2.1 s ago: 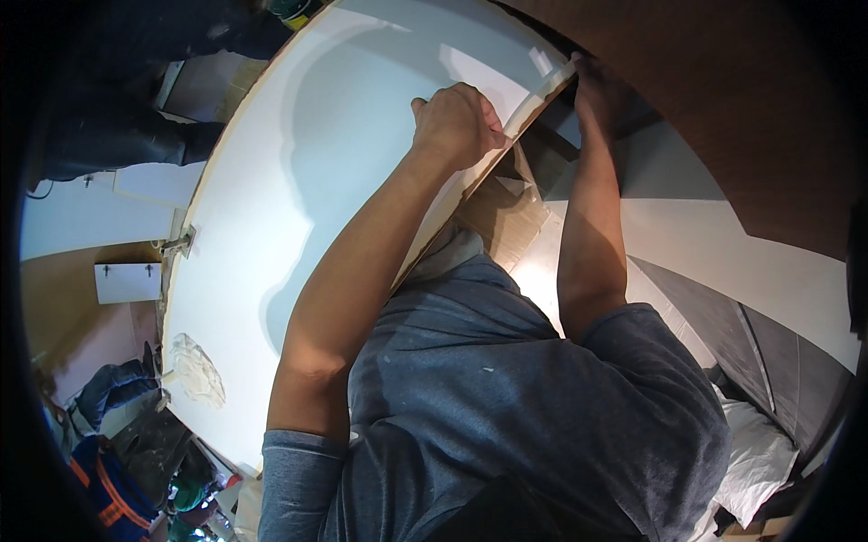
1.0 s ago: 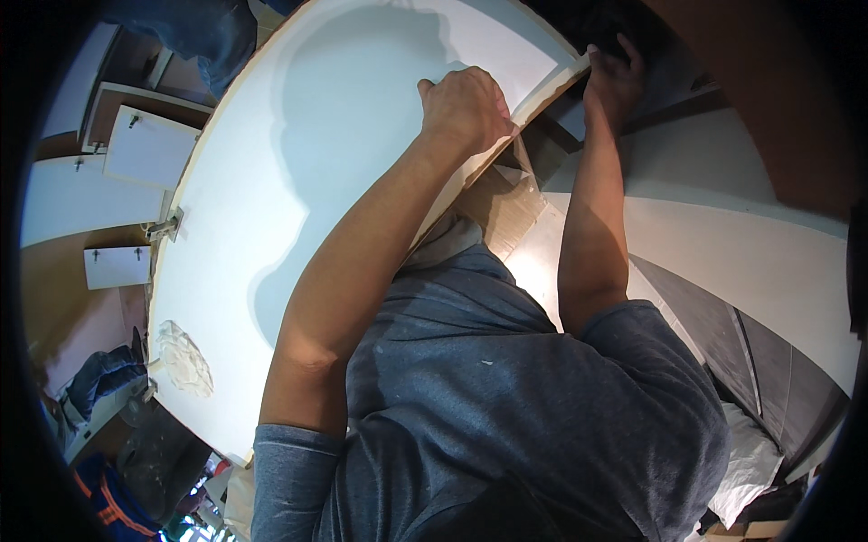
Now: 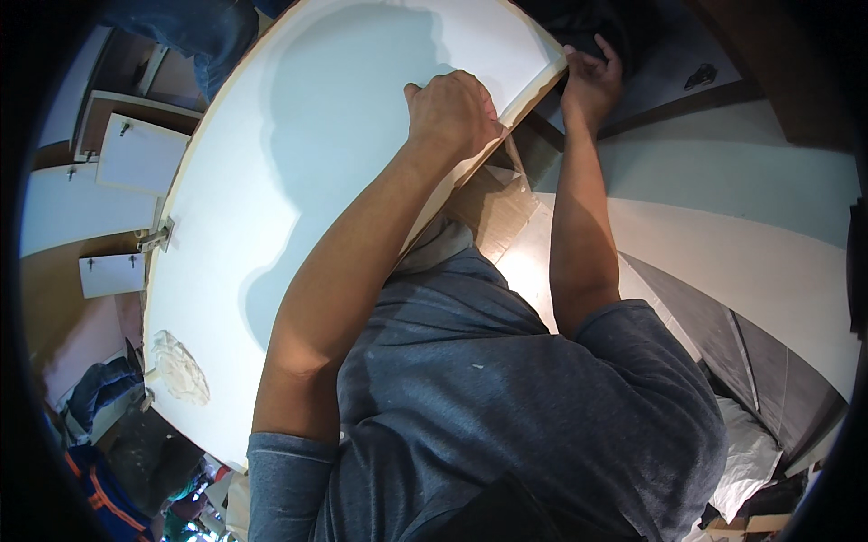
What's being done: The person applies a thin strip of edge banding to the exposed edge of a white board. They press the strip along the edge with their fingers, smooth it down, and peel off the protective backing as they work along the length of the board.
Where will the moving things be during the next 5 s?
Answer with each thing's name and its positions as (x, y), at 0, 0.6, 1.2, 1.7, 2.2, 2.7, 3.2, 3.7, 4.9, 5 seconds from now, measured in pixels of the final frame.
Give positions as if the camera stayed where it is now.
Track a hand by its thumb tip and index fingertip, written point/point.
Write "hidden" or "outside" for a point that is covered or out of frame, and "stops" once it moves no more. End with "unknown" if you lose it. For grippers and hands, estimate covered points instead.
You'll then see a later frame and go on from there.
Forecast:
long strip of cream tape: (448, 184) (453, 190) (439, 187) (404, 237) (419, 229) (416, 239) (412, 223) (393, 225) hidden hidden
left hand: (499, 131)/(482, 126) (496, 132)/(481, 125) (520, 99)/(483, 84) (426, 208)/(394, 188) (471, 151)/(443, 136) (457, 168)/(430, 155) (552, 69)/(536, 51) (555, 55)/(541, 52) (550, 58)/(537, 48) (552, 61)/(533, 41)
right hand: (564, 48)/(593, 39) (562, 52)/(587, 42) (558, 52)/(581, 39) (558, 52)/(585, 42) (557, 48)/(583, 37) (560, 48)/(586, 38) (585, 52)/(590, 33) (589, 60)/(596, 36) (579, 58)/(586, 44) (579, 58)/(586, 44)

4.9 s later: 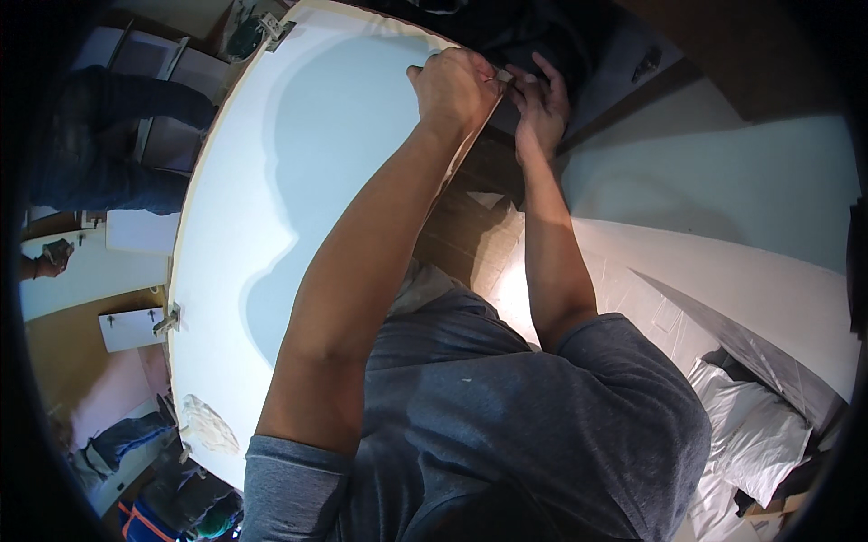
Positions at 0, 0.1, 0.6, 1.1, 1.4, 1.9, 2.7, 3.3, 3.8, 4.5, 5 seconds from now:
white cabinet door with hinges: (292, 248) (292, 248) (292, 248) (292, 248) (278, 330) (295, 326) (279, 341) (273, 340) (244, 317) (251, 299) (251, 299)
long strip of cream tape: hidden hidden (376, 298) (339, 330) stops
left hand: (498, 84)/(483, 76) (499, 87)/(476, 70) (439, 209)/(402, 168) (259, 388)/(243, 396) (274, 463)/(276, 489) (289, 472)/(293, 463) (273, 469)/(283, 459) (218, 468)/(218, 485) (226, 149)/(195, 140) (401, 202)/(388, 161) (404, 207)/(395, 182)
right hand: (528, 76)/(534, 57) (528, 76)/(535, 57) (514, 76)/(530, 61) (543, 56)/(528, 66) (544, 29)/(550, 13) (460, 11)/(478, 20) (456, 82)/(468, 85) (385, 135)/(411, 131) (423, 93)/(425, 84) (436, 150)/(430, 136) (442, 156)/(432, 137)

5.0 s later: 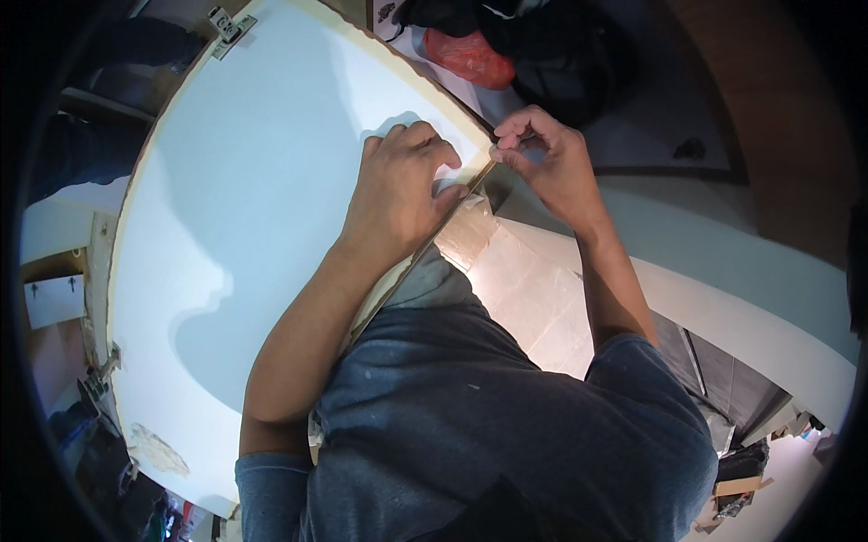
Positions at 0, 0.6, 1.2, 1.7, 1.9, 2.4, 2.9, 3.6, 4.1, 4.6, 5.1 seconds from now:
left hand: (455, 192)/(452, 165) (453, 191)/(448, 168) (457, 188)/(450, 166) (456, 187)/(451, 169) (457, 186)/(451, 168) (459, 184)/(454, 166) (462, 186)/(458, 165) (476, 164)/(480, 158) (457, 172)/(467, 165) stops
right hand: (499, 153)/(498, 133) (496, 146)/(486, 129) (496, 143)/(491, 127) (495, 147)/(490, 125) (494, 147)/(486, 126) (500, 143)/(491, 123) (503, 142)/(506, 143) (518, 132)/(504, 129) (496, 157)/(494, 146) stops

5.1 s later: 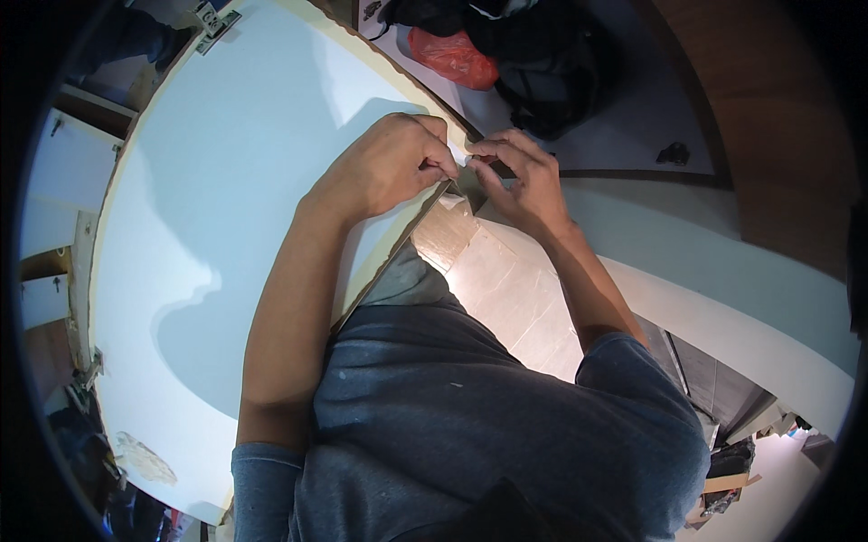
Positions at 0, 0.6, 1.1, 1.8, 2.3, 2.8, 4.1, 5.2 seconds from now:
left hand: (438, 175)/(448, 172) (439, 175)/(453, 170) (440, 175)/(456, 168) (443, 177)/(460, 167) (446, 174)/(462, 160) (444, 180)/(465, 164) (441, 180)/(459, 169) (441, 181)/(457, 170)
right hand: (476, 165)/(476, 149) (473, 164)/(474, 151) (479, 154)/(479, 140) (478, 137)/(479, 134) (470, 107)/(473, 104) (476, 54)/(473, 55) (471, 153)/(473, 144) (470, 146)/(479, 139)

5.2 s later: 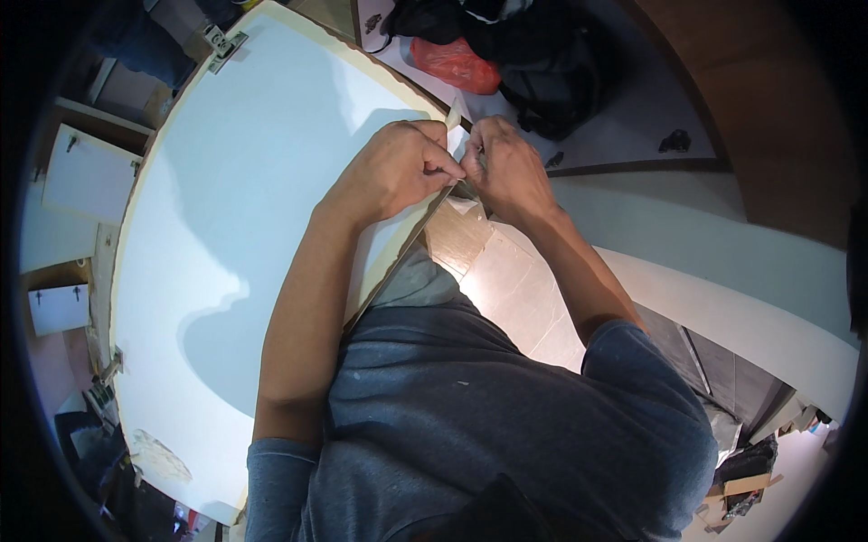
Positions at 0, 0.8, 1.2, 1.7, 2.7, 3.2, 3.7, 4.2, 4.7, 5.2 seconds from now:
long strip of cream tape: (357, 305) (357, 305) (357, 305) (357, 305) (351, 319) (360, 302) (316, 380) (334, 349) stops
left hand: (446, 182)/(461, 171) (456, 186)/(472, 167) (473, 157)/(470, 142) (477, 152)/(467, 142) (428, 208)/(438, 195) (363, 334)/(374, 309) (310, 413)/(305, 396) (423, 193)/(397, 138) (402, 182)/(404, 172) (254, 144)/(268, 196)
right hand: (473, 148)/(482, 141) (488, 151)/(491, 146) (519, 155)/(524, 153) (520, 160)/(508, 164) (492, 153)/(489, 144) (473, 139)/(496, 111) (504, 122)/(531, 92) (507, 148)/(478, 127) (454, 195)/(408, 175) (479, 108)/(485, 122)

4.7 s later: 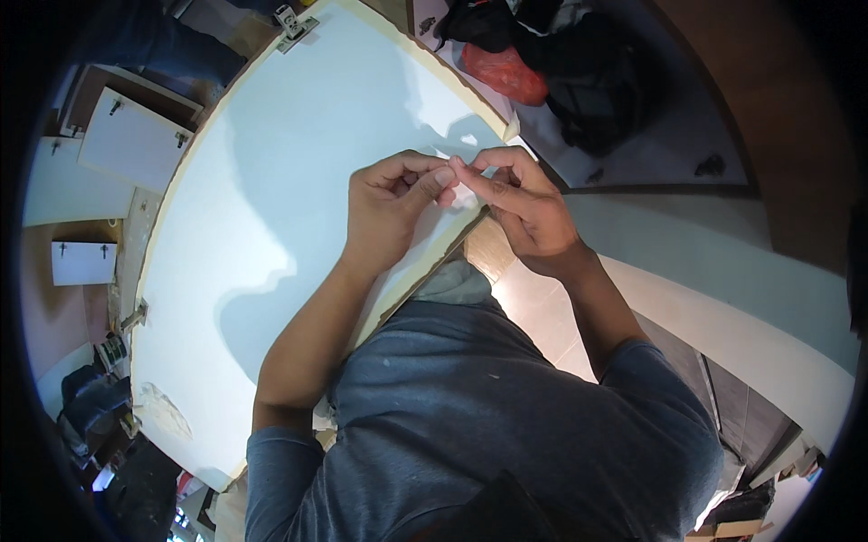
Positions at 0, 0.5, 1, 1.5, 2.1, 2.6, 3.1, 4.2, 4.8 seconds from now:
white cabinet door with hinges: (258, 255) (258, 255) (258, 255) (231, 264) (228, 353) (242, 336) (237, 333) (240, 261) (240, 261)
left hand: (447, 178)/(450, 169) (310, 125)/(318, 176) (165, 112)/(159, 109) (222, 102)/(213, 139) (222, 96)/(216, 116) (263, 102)/(250, 132) (208, 110)/(211, 94) (442, 138)/(436, 111) (446, 138)/(441, 113)
right hand: (496, 196)/(454, 171) (526, 117)/(530, 131) (528, 106)/(530, 112) (542, 135)/(531, 132) (640, 187)/(617, 167) (573, 128)/(560, 141) (569, 158)/(559, 150) (515, 173)/(513, 132) (517, 155)/(514, 145)

